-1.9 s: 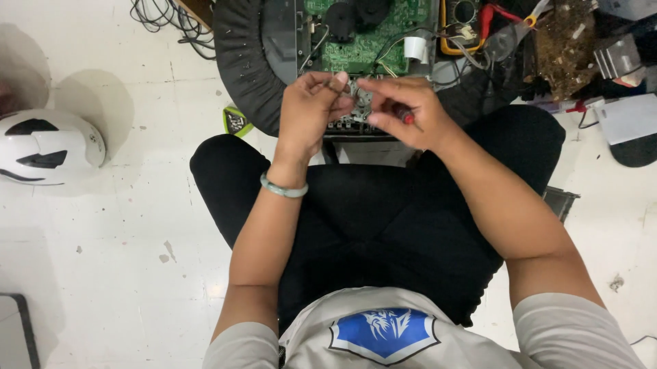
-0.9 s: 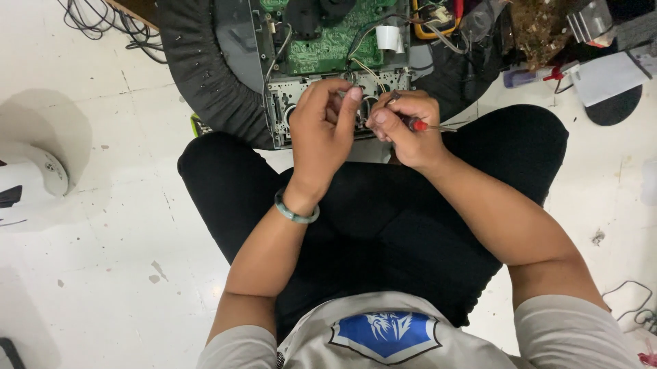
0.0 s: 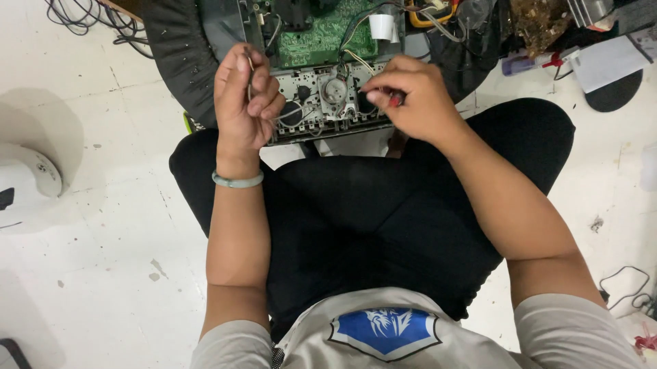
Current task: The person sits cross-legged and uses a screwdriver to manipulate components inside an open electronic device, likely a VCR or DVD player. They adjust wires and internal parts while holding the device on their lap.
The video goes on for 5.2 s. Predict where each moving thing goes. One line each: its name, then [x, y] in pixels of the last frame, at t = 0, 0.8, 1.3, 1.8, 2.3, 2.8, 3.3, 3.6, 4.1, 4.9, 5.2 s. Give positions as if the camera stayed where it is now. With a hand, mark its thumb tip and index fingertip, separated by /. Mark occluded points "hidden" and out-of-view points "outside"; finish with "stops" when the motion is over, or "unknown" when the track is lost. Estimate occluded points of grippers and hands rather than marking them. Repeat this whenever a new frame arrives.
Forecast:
red-handled screwdriver: [395, 98] [395, 121] [476, 104] [400, 119] [405, 118] [404, 114] [399, 113] [392, 117] [408, 97] [415, 86] [420, 85]
thin light gray wire: [277, 125] [347, 104] [379, 118] [352, 171] [353, 172] [359, 164] [358, 166] [358, 167] [361, 156] [363, 146] [369, 139]
dark gray cable with white connector: [272, 37] [272, 37] [272, 37] [272, 37] [272, 37] [272, 37] [272, 37] [272, 37] [272, 37] [262, 67] [259, 65]
left hand: [245, 59]/[258, 65] [352, 102]/[360, 94] [322, 108]/[353, 88] [329, 115]/[353, 107] [352, 114]/[352, 106] [355, 114]/[359, 104] [354, 118]/[355, 111] [355, 119]/[356, 112] [239, 59]/[246, 37] [258, 85]/[251, 92] [247, 80]/[248, 84]
right hand: [369, 96]/[364, 87] [360, 106]/[353, 100] [421, 87]/[424, 92] [371, 116]/[366, 116] [373, 115]/[366, 120] [377, 109]/[365, 110] [370, 107]/[368, 120] [367, 114]/[359, 123] [379, 95]/[372, 104] [387, 79]/[379, 87] [397, 82]/[399, 97]

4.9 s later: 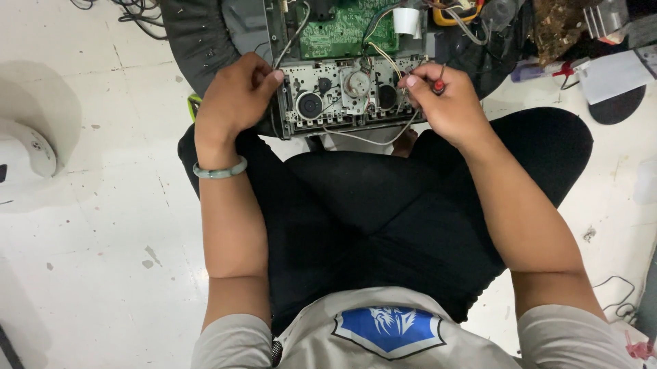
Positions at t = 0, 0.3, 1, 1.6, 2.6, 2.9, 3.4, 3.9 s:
red-handled screwdriver: [438, 86] [443, 85] [423, 95] [332, 145] [441, 93] [440, 93] [415, 130] [353, 153]
open cassette player chassis: [351, 57] [351, 57] [351, 57] [354, 57] [400, 18] [397, 16] [380, 28] [351, 56]
thin light gray wire: [380, 144] [386, 136] [371, 122] [328, 130] [401, 68] [400, 63] [382, 107] [331, 135]
dark gray cable with white connector: [282, 55] [281, 54] [268, 31] [257, 19] [252, 29] [277, 52] [254, 49] [277, 66]
left hand: [278, 74]/[269, 81] [269, 68]/[269, 72] [259, 48]/[254, 41] [250, 33]/[250, 30] [251, 44]/[253, 11] [247, 54]/[282, 11] [257, 56]/[275, 46] [289, 92]/[290, 67]
right hand: [411, 77]/[401, 85] [419, 80]/[420, 96] [389, 114]/[405, 89] [349, 125]/[338, 128] [405, 77]/[434, 43] [403, 77]/[433, 42] [388, 111]/[415, 93] [355, 120]/[353, 124]

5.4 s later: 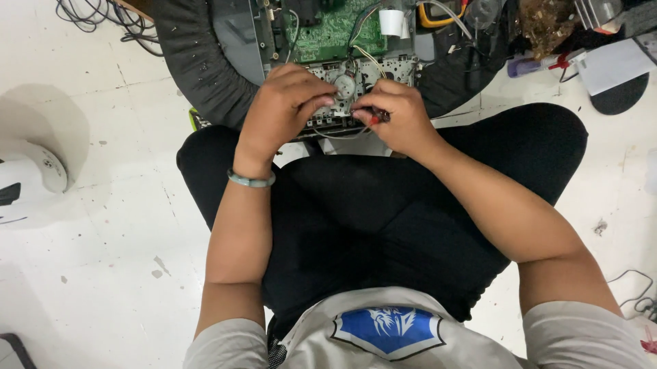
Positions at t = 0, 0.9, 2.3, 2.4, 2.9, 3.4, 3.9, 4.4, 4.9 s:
red-handled screwdriver: [374, 119] [377, 111] [373, 122] [378, 120] [478, 6] [469, 26] [462, 41] [457, 53] hidden
thin light gray wire: [342, 136] [339, 136] [336, 138] [338, 137] [382, 72] [441, 117] hidden hidden hidden
dark gray cable with white connector: [288, 57] [298, 63] [288, 52] [284, 50] [277, 61] [259, 58] [277, 57] stops
left hand: [336, 104]/[339, 92] [342, 109]/[348, 100] [310, 76]/[312, 69] [293, 68]/[296, 59] [262, 63]/[249, 36] [251, 76]/[239, 50] [259, 71]/[268, 57] [251, 58]/[256, 67] [246, 63]/[252, 65]
right hand: [353, 112]/[353, 106] [350, 106]/[353, 102] [351, 117]/[352, 111] [360, 113]/[359, 109] [426, 25]/[438, 14] [429, 5]/outside outside [466, 75]/[468, 62] [432, 65]/[433, 55]

